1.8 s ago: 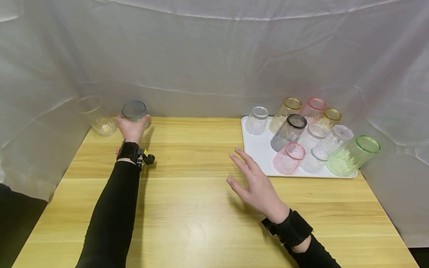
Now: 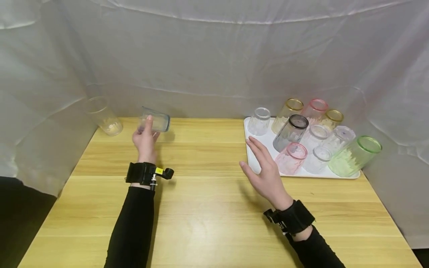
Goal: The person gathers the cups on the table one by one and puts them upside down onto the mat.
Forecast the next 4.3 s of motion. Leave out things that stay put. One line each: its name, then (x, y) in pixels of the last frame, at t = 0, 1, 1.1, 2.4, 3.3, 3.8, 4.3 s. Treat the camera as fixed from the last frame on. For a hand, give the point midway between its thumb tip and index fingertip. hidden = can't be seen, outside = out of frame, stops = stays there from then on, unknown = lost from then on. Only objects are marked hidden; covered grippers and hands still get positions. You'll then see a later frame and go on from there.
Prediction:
small blue plastic cup: (156, 121) (199, 136) (202, 137) (221, 146) (254, 126) (261, 131) (259, 136)
left hand: (151, 120) (191, 133) (194, 134) (212, 142) (185, 131) (175, 132) (173, 133)
right hand: (245, 151) (230, 148) (229, 148) (226, 149) (258, 125) (261, 126) (258, 128)

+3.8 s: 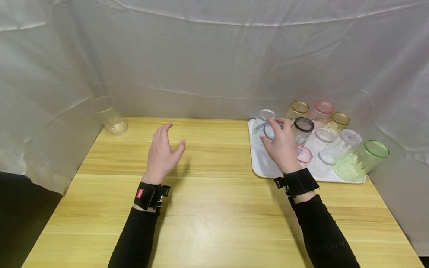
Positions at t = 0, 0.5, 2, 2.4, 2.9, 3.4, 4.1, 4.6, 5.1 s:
left hand: (180, 133) (178, 133) (175, 133) (162, 127) (133, 117) (107, 111) stops
right hand: (266, 128) (263, 130) (260, 128) (247, 138) (230, 160) (226, 171) (228, 178) stops

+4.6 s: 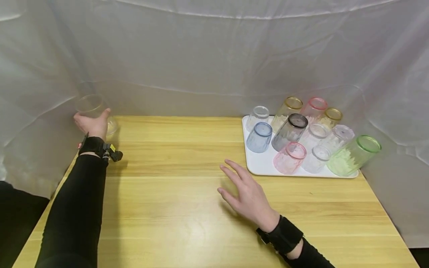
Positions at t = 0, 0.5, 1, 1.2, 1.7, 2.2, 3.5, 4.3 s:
tall clear plastic cup: (98, 115) (98, 115) (105, 116) (109, 118) (122, 120) (146, 127) (199, 149) hidden
left hand: (95, 109) (97, 109) (102, 108) (105, 112) (115, 117) (139, 128) (190, 141) unknown
right hand: (221, 178) (222, 178) (223, 177) (224, 177) (223, 177) (222, 175) (212, 155) unknown

